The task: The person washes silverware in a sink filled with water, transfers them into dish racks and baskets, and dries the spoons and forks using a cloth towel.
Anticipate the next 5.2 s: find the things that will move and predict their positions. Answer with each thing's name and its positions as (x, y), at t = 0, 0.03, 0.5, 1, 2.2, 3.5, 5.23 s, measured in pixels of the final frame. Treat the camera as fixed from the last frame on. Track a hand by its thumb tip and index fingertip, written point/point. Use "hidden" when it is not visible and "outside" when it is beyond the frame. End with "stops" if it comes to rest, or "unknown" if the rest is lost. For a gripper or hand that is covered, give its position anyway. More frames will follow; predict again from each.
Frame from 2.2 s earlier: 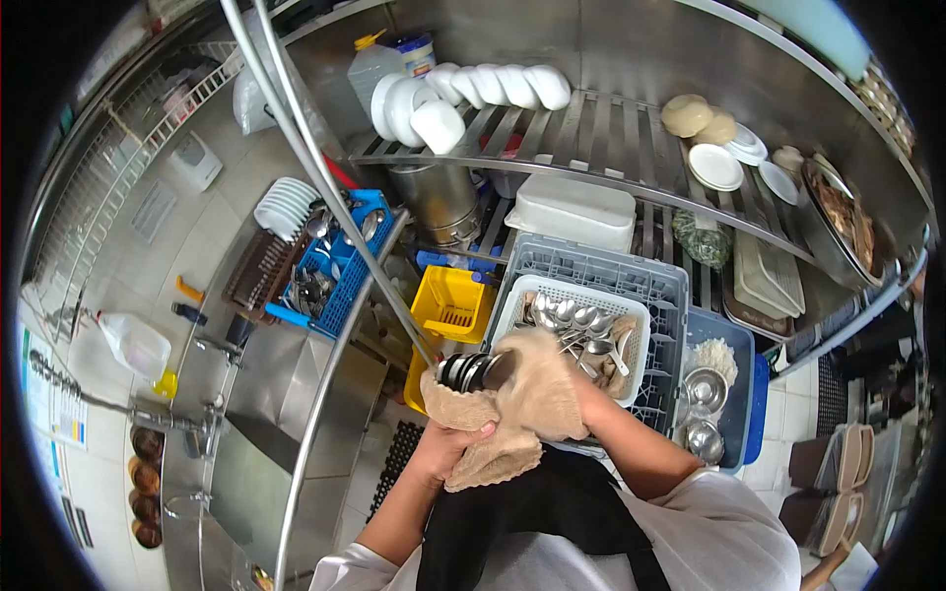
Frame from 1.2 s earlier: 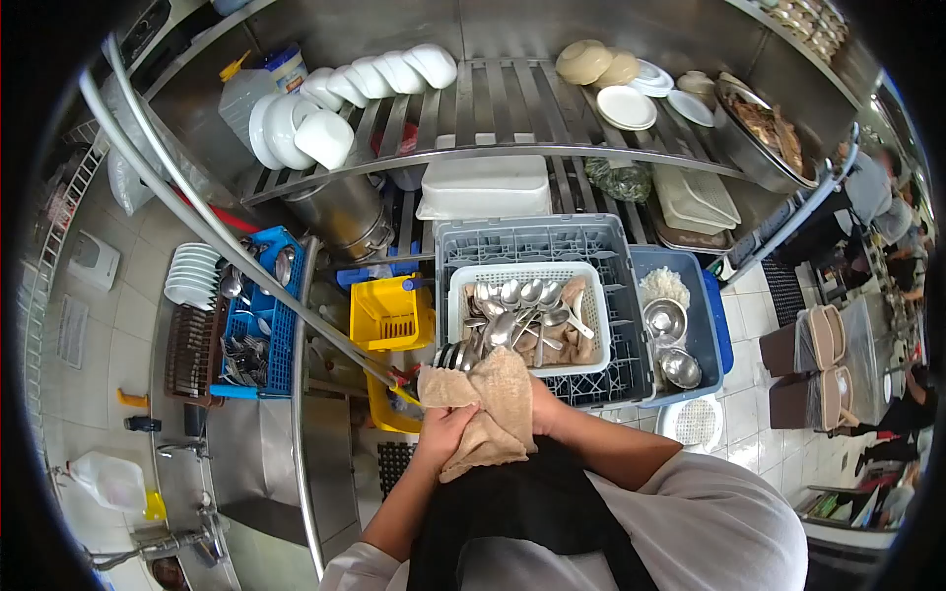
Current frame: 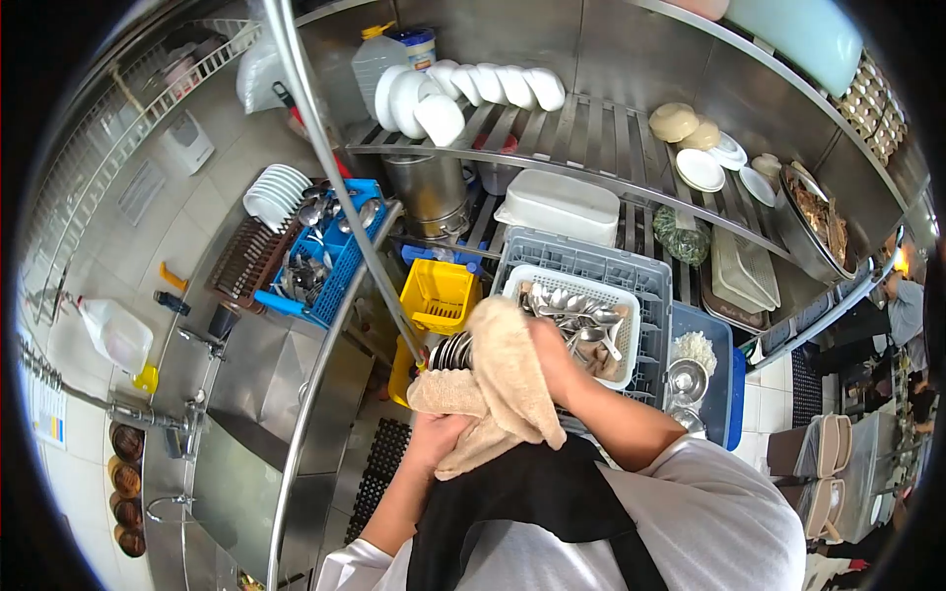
beige cloth towel: (495, 387) (493, 392) (496, 444) (540, 398) (547, 375) (552, 376) (545, 394)
bunch of metal spoons: (451, 353) (451, 356) (436, 412) (518, 354) (525, 318) (537, 330) (539, 347)
left hand: (475, 408)/(469, 379) (473, 413)/(467, 384) (444, 461)/(444, 430) (521, 395)/(524, 375) (527, 359)/(531, 352) (540, 365)/(541, 357) (534, 388)/(538, 377)
right hand: (492, 349)/(487, 341) (492, 351)/(484, 346) (525, 411)/(517, 389) (553, 368)/(533, 368) (574, 324)/(563, 324) (551, 351)/(540, 351) (560, 354)/(568, 351)

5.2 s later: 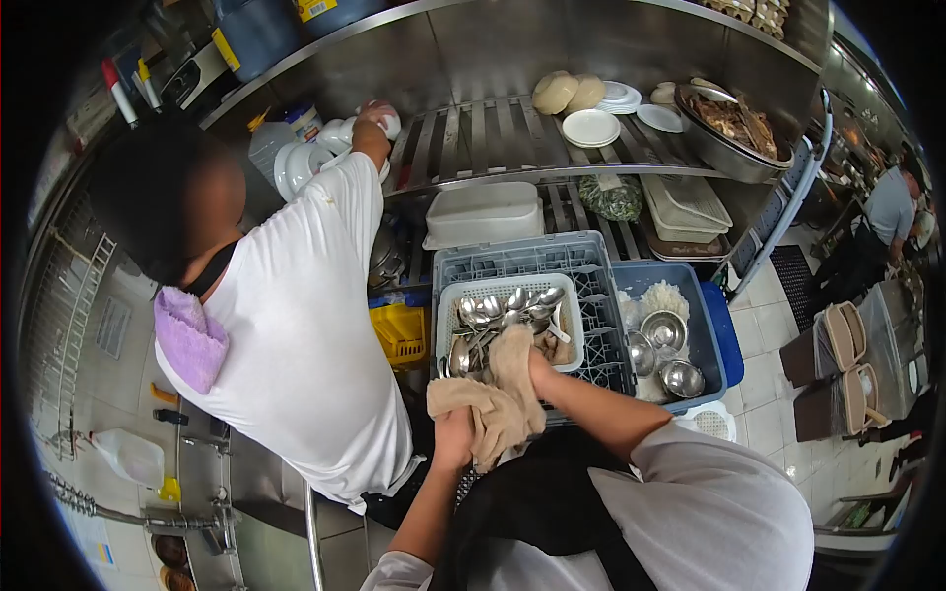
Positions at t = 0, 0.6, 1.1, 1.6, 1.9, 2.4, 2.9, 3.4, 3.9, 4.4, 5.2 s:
beige cloth towel: (495, 399) (500, 380) (506, 379) (511, 375) (512, 376) (517, 385) (513, 373) (516, 363) (528, 357) (518, 371) (517, 373)
bunch of metal spoons: (464, 359) (474, 351) (476, 359) (465, 368) (484, 346) (477, 375) (483, 347) (487, 340) (483, 344) (486, 355) (472, 344)
left hand: (472, 398)/(474, 386) (485, 389)/(489, 381) (495, 388)/(492, 376) (495, 392)/(493, 383) (492, 375)/(490, 370) (489, 405)/(487, 397) (487, 376)/(488, 372) (499, 383)/(498, 374) (511, 376)/(507, 369) (510, 377)/(516, 376) (481, 369)/(489, 364)
right hand: (503, 356)/(511, 350) (497, 369)/(487, 365) (500, 361)/(491, 362) (506, 339)/(502, 352) (507, 344)/(500, 349) (534, 360)/(531, 353) (508, 340)/(499, 348) (514, 340)/(503, 332) (526, 337)/(516, 340) (506, 354)/(498, 354) (510, 359)/(501, 357)

